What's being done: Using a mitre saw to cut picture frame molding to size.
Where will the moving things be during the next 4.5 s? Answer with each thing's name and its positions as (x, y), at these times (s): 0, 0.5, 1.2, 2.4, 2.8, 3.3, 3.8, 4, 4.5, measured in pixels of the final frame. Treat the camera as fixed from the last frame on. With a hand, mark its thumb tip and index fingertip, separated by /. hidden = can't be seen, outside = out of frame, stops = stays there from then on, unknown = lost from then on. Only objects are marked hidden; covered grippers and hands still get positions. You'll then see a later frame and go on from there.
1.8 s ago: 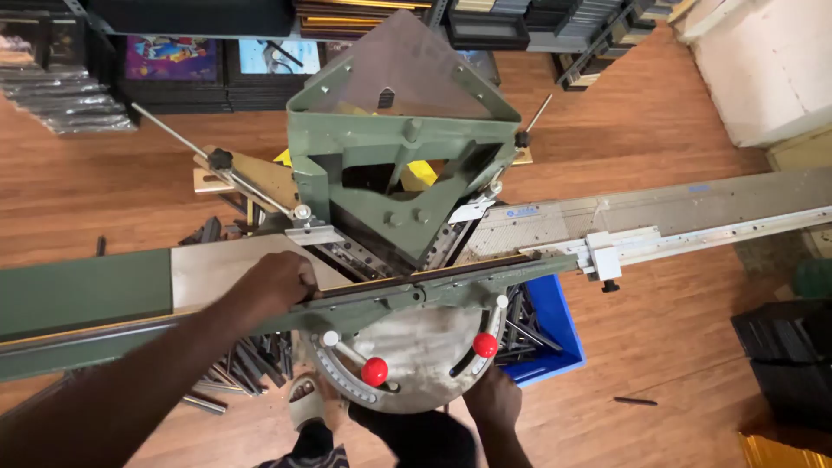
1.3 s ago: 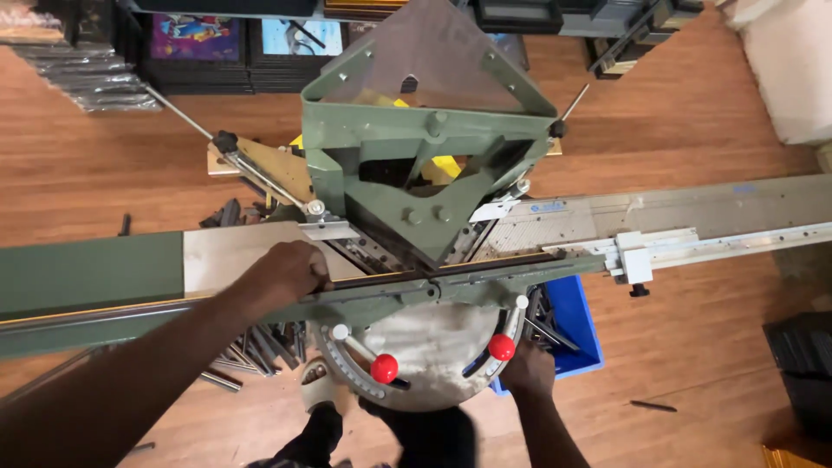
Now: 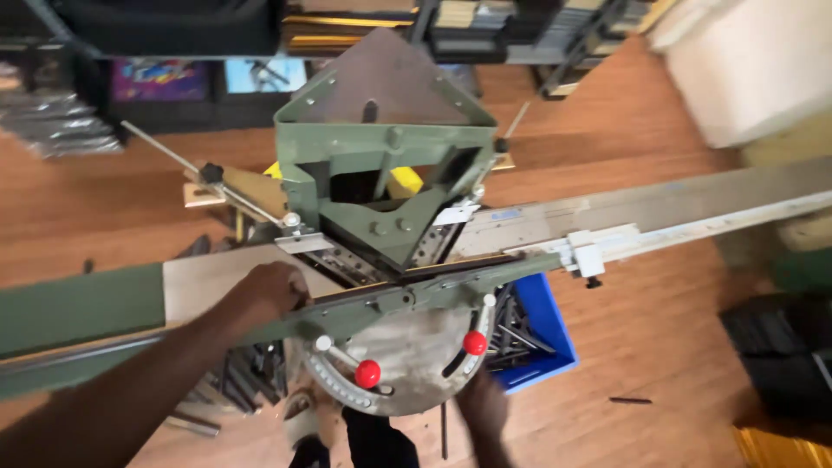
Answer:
long black and gold molding strip: (330, 298) (329, 302) (343, 284) (334, 293) (329, 297) stops
short black molding piece: (460, 266) (460, 266) (578, 251) hidden hidden hidden hidden hidden hidden
cutter lever with red knob: (478, 396) (453, 430) (453, 430) (460, 407) (490, 374) (483, 376) (500, 355) (494, 360) (501, 343)
left hand: (300, 296)/(303, 301) (301, 309)/(303, 305) (323, 287)/(327, 284) (306, 302)/(301, 301) (312, 303)/(289, 300) (314, 302)/(286, 300) (313, 305)/(290, 298) stops
right hand: (459, 377)/(473, 375) (487, 361)/(489, 358) (534, 258)/(545, 254) (444, 385)/(454, 381) (467, 364)/(476, 363) (459, 365)/(474, 362) (474, 346)/(482, 340) (473, 349)/(482, 348) (473, 339)/(483, 333)

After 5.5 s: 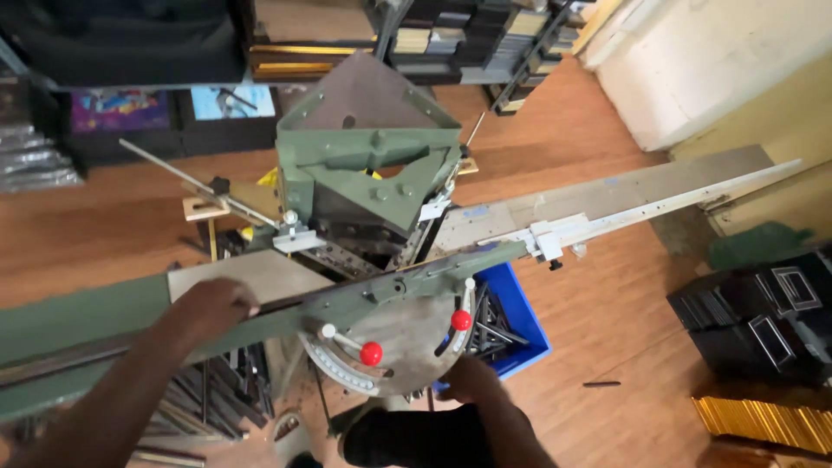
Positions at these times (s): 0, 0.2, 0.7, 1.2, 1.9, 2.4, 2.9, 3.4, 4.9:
long black and gold molding strip: (279, 304) (249, 317) (268, 315) (311, 303) (308, 307) stops
short black molding piece: (449, 257) (449, 257) (477, 242) (527, 337) hidden hidden hidden hidden hidden
cutter lever with red knob: (465, 382) (464, 403) (464, 403) (464, 403) (468, 379) (476, 372) (486, 354) (486, 360) (488, 346)
left hand: (250, 312)/(252, 308) (215, 329)/(217, 322) (236, 324)/(235, 323) (286, 309)/(295, 301) (274, 312)/(278, 311) stops
right hand: (441, 389)/(447, 369) (513, 286)/(510, 267) (508, 260)/(509, 249) (528, 385)/(544, 393) (448, 363)/(461, 362) (459, 356)/(467, 360) (465, 347)/(473, 348) (470, 348)/(475, 345) (469, 336)/(473, 333)

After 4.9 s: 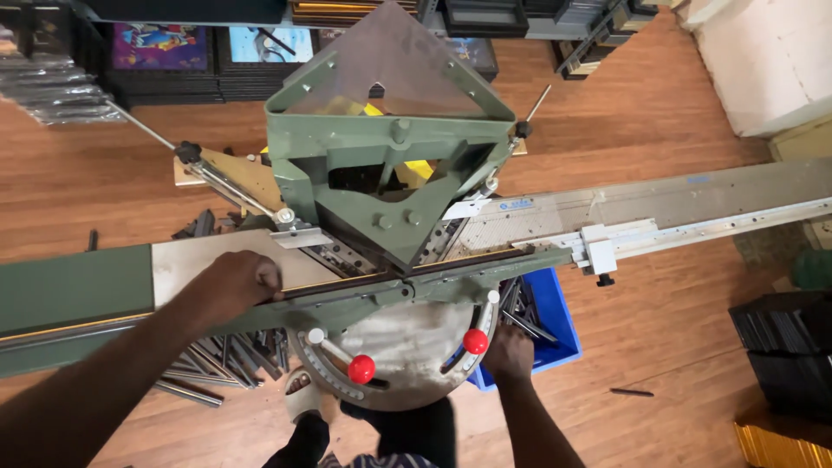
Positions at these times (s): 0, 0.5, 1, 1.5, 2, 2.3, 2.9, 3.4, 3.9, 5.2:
long black and gold molding strip: (306, 291) (308, 290) (302, 282) (277, 290) (292, 291) (299, 293) (300, 295) (301, 296) (304, 296) (275, 303)
cutter lever with red knob: (507, 350) (488, 387) (454, 408) (455, 425) (455, 425) (452, 416) (503, 368) (514, 342) (516, 342) (441, 430)
left hand: (271, 292)/(272, 294) (273, 293)/(278, 292) (273, 287)/(274, 285) (244, 289)/(248, 288) (259, 294)/(267, 290) (264, 295)/(270, 293) (264, 297)/(268, 295) (278, 299)/(266, 296) (269, 297)/(271, 299) (254, 303)/(253, 299)
right hand: (488, 332)/(493, 329) (471, 359)/(484, 359) (424, 404)/(433, 372) (504, 270)/(493, 251) (534, 313)/(547, 292) (428, 405)/(451, 377) (487, 352)/(494, 352) (493, 334)/(499, 328) (498, 331)/(500, 323) (508, 264)/(495, 253)

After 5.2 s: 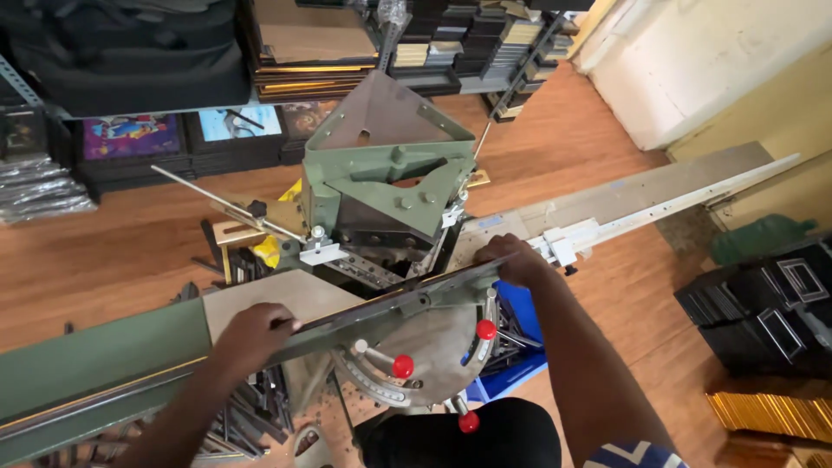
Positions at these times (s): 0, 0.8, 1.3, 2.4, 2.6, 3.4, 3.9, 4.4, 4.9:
long black and gold molding strip: (315, 324) (302, 321) (300, 318) (301, 323) (291, 324) (330, 313) stops
short black molding piece: (462, 272) (584, 320) (584, 333) hidden hidden hidden hidden hidden hidden
cutter lever with red knob: (468, 421) (468, 421) (468, 421) (468, 421) (462, 420) (464, 408) (459, 406) (456, 398) (463, 402)
left hand: (299, 325)/(294, 324) (279, 330)/(279, 326) (278, 322)/(280, 323) (283, 319)/(280, 317) (267, 331)/(270, 331) (306, 321)/(302, 322) (307, 318)/(304, 318) (299, 317)/(300, 318) (300, 316)/(302, 314)
right hand: (495, 264)/(483, 257) (538, 356)/(543, 341) (548, 351)/(548, 341) (468, 402)/(476, 387) (437, 408)/(455, 390) (453, 387)/(462, 375) (448, 384)/(455, 376) (442, 381)/(457, 364) (448, 385)/(458, 368)

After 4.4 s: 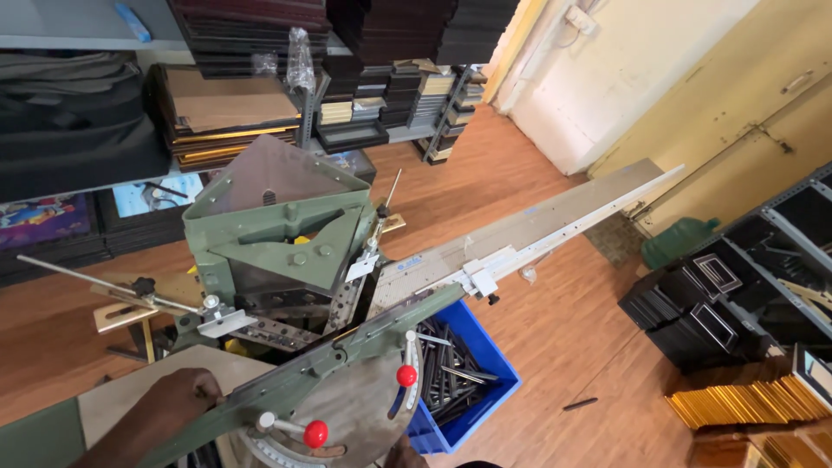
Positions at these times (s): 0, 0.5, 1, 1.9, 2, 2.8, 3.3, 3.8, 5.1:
long black and gold molding strip: (244, 386) (242, 386) (235, 392) (237, 390) (234, 389) (232, 391) (235, 394) (231, 388) (261, 371)
cutter lever with red knob: (403, 458) (411, 460) (435, 415) (441, 393) (437, 392) (439, 382) (440, 393) (418, 456) (418, 456)
left hand: (210, 400)/(212, 400) (210, 398)/(213, 395) (202, 404)/(201, 404) (197, 405)/(200, 404) (197, 405)/(200, 404) (194, 403)/(196, 405) (200, 407)/(200, 408) (199, 401)/(197, 400) (239, 373)/(244, 364)
right hand: (387, 441)/(402, 418) (394, 444)/(403, 422) (411, 406)/(419, 393) (418, 388)/(422, 377) (418, 388)/(421, 376) (418, 386)/(426, 374) (419, 390)/(425, 382) (408, 431)/(403, 412) (500, 393)/(509, 391)

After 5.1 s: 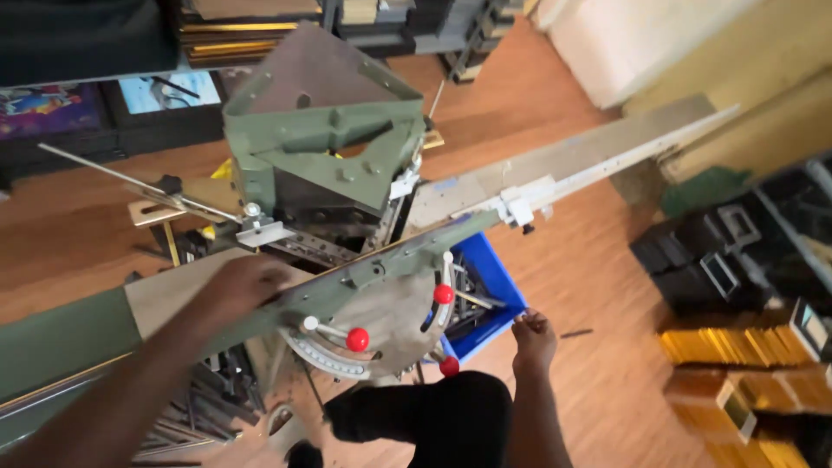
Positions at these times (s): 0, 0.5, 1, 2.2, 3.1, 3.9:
long black and gold molding strip: (302, 286) (242, 328) (261, 317) (255, 318) (257, 319) (255, 311)
cutter lever with red knob: (450, 367) (426, 381) (455, 334) (456, 320) (456, 313) (440, 364)
left hand: (282, 287)/(284, 279) (210, 337)/(212, 337) (234, 330)/(222, 332) (228, 330)/(212, 331) (226, 329)/(216, 332) (227, 322)/(216, 321)
right hand: (516, 321)/(525, 320) (399, 377)/(411, 360) (431, 326)/(439, 326) (434, 315)/(440, 311) (430, 312)/(434, 293) (426, 345)/(431, 317)

